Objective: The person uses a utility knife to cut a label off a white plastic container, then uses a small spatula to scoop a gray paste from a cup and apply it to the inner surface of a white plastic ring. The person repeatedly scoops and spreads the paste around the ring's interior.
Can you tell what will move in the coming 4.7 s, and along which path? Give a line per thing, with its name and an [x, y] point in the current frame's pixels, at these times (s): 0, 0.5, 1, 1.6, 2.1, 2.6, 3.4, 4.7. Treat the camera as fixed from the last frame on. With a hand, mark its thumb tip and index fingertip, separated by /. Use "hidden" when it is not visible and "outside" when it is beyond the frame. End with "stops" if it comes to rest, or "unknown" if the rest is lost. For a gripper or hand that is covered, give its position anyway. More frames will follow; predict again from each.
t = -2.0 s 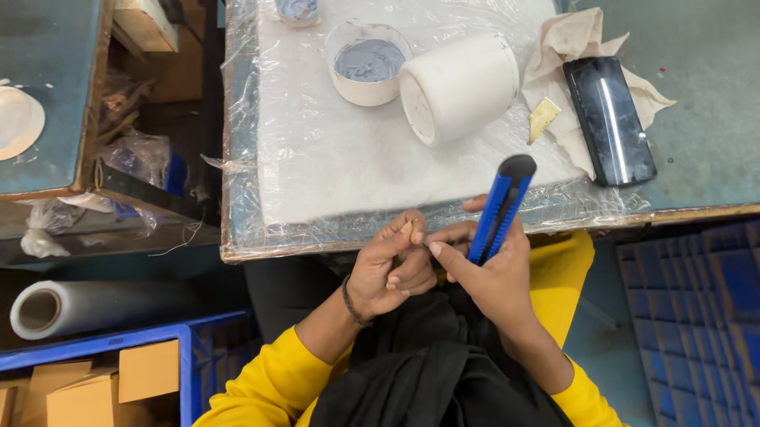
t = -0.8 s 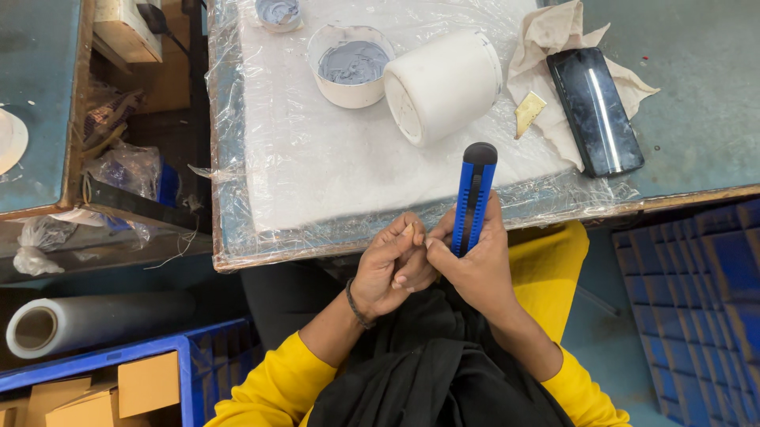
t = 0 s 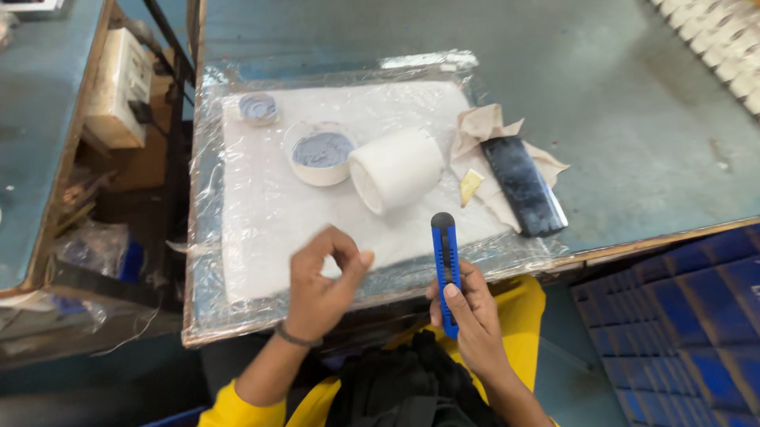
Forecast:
blue utility knife: [446, 273] [437, 266] [482, 227] [688, 146] [563, 155] [497, 178] [515, 223] [493, 216]
white plastic container with label: [395, 170] [395, 170] [395, 170] [395, 170] [395, 170] [395, 170] [403, 175] [399, 189]
left hand: [365, 257]/[354, 263] [425, 233]/[413, 174] [412, 231]/[446, 232] [379, 280]/[381, 274] [425, 247]/[426, 240] [480, 245]/[469, 247] [414, 224]/[414, 171] [406, 229]/[394, 181]
right hand: [449, 285]/[442, 261] [451, 305]/[442, 261] [509, 210]/[522, 185] [683, 137]/[751, 114] [593, 120]/[623, 75] [496, 210]/[477, 191] [518, 248]/[499, 231] [489, 235]/[488, 198]

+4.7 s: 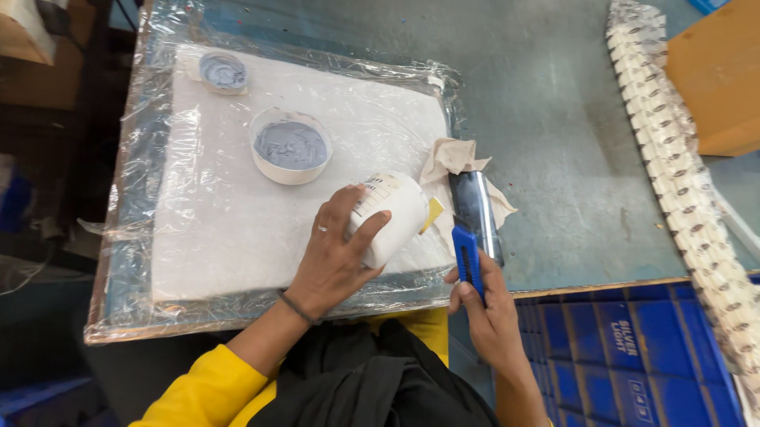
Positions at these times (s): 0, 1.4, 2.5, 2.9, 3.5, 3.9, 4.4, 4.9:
blue utility knife: [469, 267] [464, 266] [453, 254] [456, 263] [451, 268] [448, 271] [433, 269] [448, 270]
white plastic container with label: [385, 217] [388, 226] stops
left hand: [380, 259]/[387, 214] [390, 271]/[399, 231] [384, 265]/[404, 239] [383, 271]/[404, 239] [387, 265]/[405, 249] [387, 265]/[406, 249] [381, 265]/[408, 246] [379, 269]/[403, 242]
right hand: [462, 284]/[468, 247] [492, 299]/[464, 239] [514, 303]/[443, 234] [495, 312]/[437, 239] [491, 322]/[436, 246] [483, 315]/[432, 252] [463, 326]/[445, 264] [501, 322]/[458, 253]

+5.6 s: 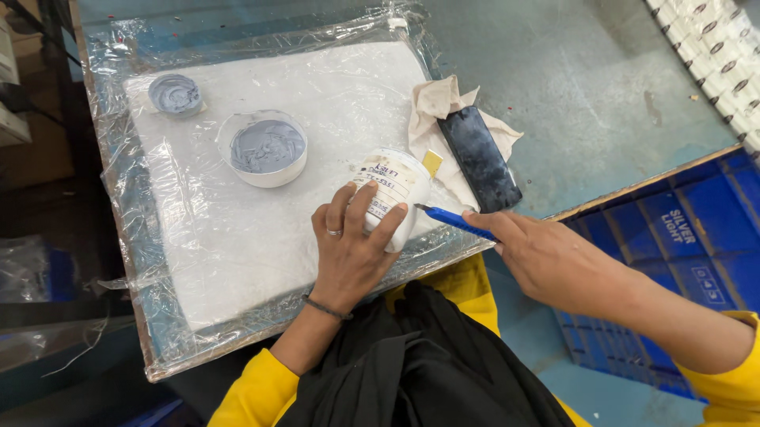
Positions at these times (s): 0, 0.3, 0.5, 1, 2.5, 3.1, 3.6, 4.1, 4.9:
blue utility knife: [465, 224] [455, 219] [451, 217] [452, 216] [446, 234] [431, 221] [437, 229] [425, 219] [418, 216]
white plastic container with label: [387, 197] [385, 198] [387, 198] [384, 198] [397, 201] [391, 193] [393, 197] [384, 186] [377, 185]
left hand: [394, 242]/[403, 207] [398, 241]/[400, 204] [398, 243]/[401, 206] [402, 243]/[401, 207] [406, 235]/[420, 222] [398, 234]/[394, 197] [398, 243]/[409, 211] [391, 227]/[387, 188] [390, 228]/[371, 177]
right hand: [494, 247]/[463, 209] [486, 243]/[454, 199] [479, 237]/[438, 190] [472, 241]/[425, 197] [470, 258]/[466, 236] [440, 245]/[449, 226] [462, 253]/[457, 232] [436, 241]/[441, 225] [430, 236]/[437, 218]

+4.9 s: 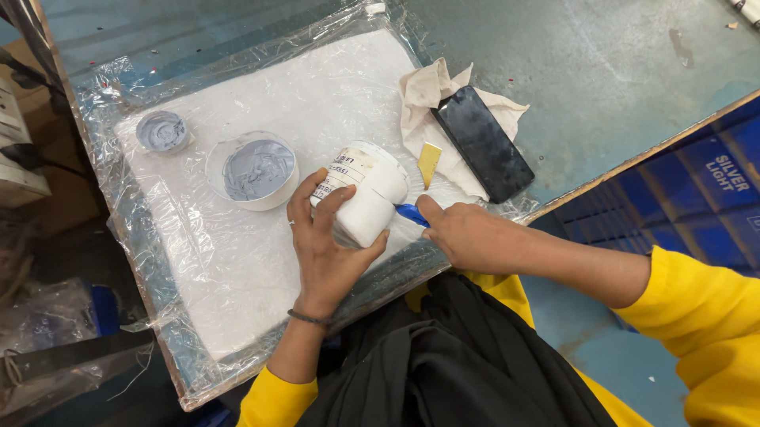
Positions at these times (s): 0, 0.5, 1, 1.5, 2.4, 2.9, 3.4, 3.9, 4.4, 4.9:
blue utility knife: [412, 215] [415, 218] [414, 212] [408, 199] [476, 202] [465, 206] [467, 217] [465, 221] [462, 213] [450, 200]
white plastic container with label: [360, 193] [368, 196] [356, 189] [342, 178] [372, 202] [359, 194] [365, 194] [373, 194] stops
left hand: [382, 233]/[350, 189] [381, 237]/[369, 200] [374, 228]/[338, 180] [362, 211]/[305, 164] [384, 239]/[349, 190] [380, 231]/[337, 184] [387, 233]/[351, 190] [384, 228]/[374, 199] [384, 231]/[378, 201] [380, 231]/[380, 204]
right hand: [426, 235]/[433, 214] [455, 234]/[435, 211] [429, 232]/[434, 213] [423, 222]/[422, 191] [493, 228]/[474, 198] [472, 223]/[460, 177] [474, 237]/[462, 199] [491, 244]/[463, 193] [482, 233]/[446, 183] [500, 211]/[425, 179]

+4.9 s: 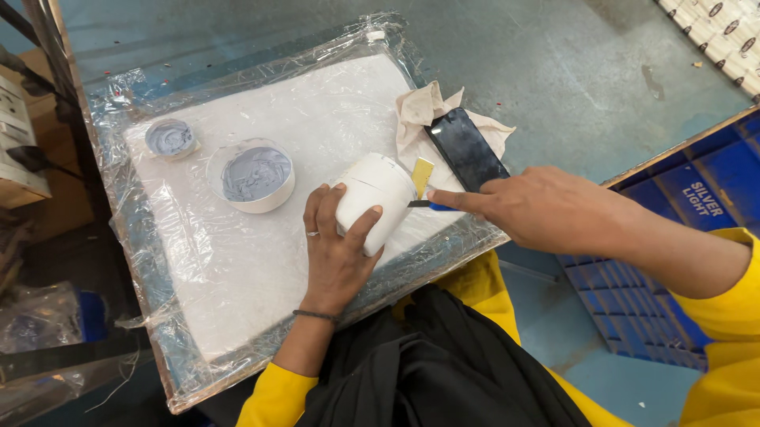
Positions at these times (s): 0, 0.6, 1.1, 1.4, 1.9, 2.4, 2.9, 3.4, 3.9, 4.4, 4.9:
blue utility knife: [444, 206] [439, 220] [430, 224] [413, 213] [412, 211] [414, 200] [413, 206] [410, 212] [409, 212] [426, 181] [430, 194]
white plastic container with label: [373, 202] [375, 203] [364, 196] [362, 192] [360, 184] [369, 181] [372, 181] [364, 184] [368, 181] [372, 171] [372, 181]
left hand: [377, 238]/[378, 209] [375, 244]/[374, 208] [374, 233]/[360, 193] [377, 231]/[353, 184] [379, 218]/[339, 170] [380, 214]/[339, 164] [385, 214]/[340, 167] [384, 213]/[343, 166] [385, 208]/[335, 161] [384, 217]/[388, 174] [381, 221]/[376, 180]
right hand: [490, 217]/[421, 186] [475, 239]/[425, 202] [448, 247]/[422, 200] [446, 236]/[412, 197] [425, 235]/[407, 187] [453, 227]/[413, 180] [434, 237]/[420, 190] [442, 245]/[414, 193] [435, 242]/[412, 195] [453, 201]/[417, 159] [452, 211]/[429, 167]

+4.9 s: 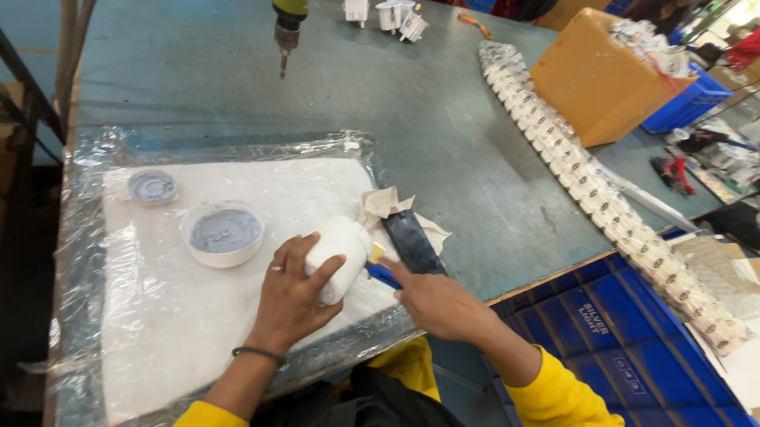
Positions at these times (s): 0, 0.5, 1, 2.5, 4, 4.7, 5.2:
blue utility knife: [385, 276] [390, 280] [392, 288] [398, 280] [378, 287] [376, 260] [376, 263]
left hand: [336, 297]/[342, 257] [331, 299]/[340, 259] [330, 303]/[339, 265] [335, 299]/[340, 259] [342, 277]/[322, 233] [338, 298]/[346, 254] [338, 288]/[315, 236]
right hand: [402, 294]/[387, 253] [403, 299]/[385, 260] [411, 307]/[384, 264] [424, 295]/[393, 259] [394, 316]/[367, 267] [412, 274]/[370, 246] [419, 276]/[369, 248]

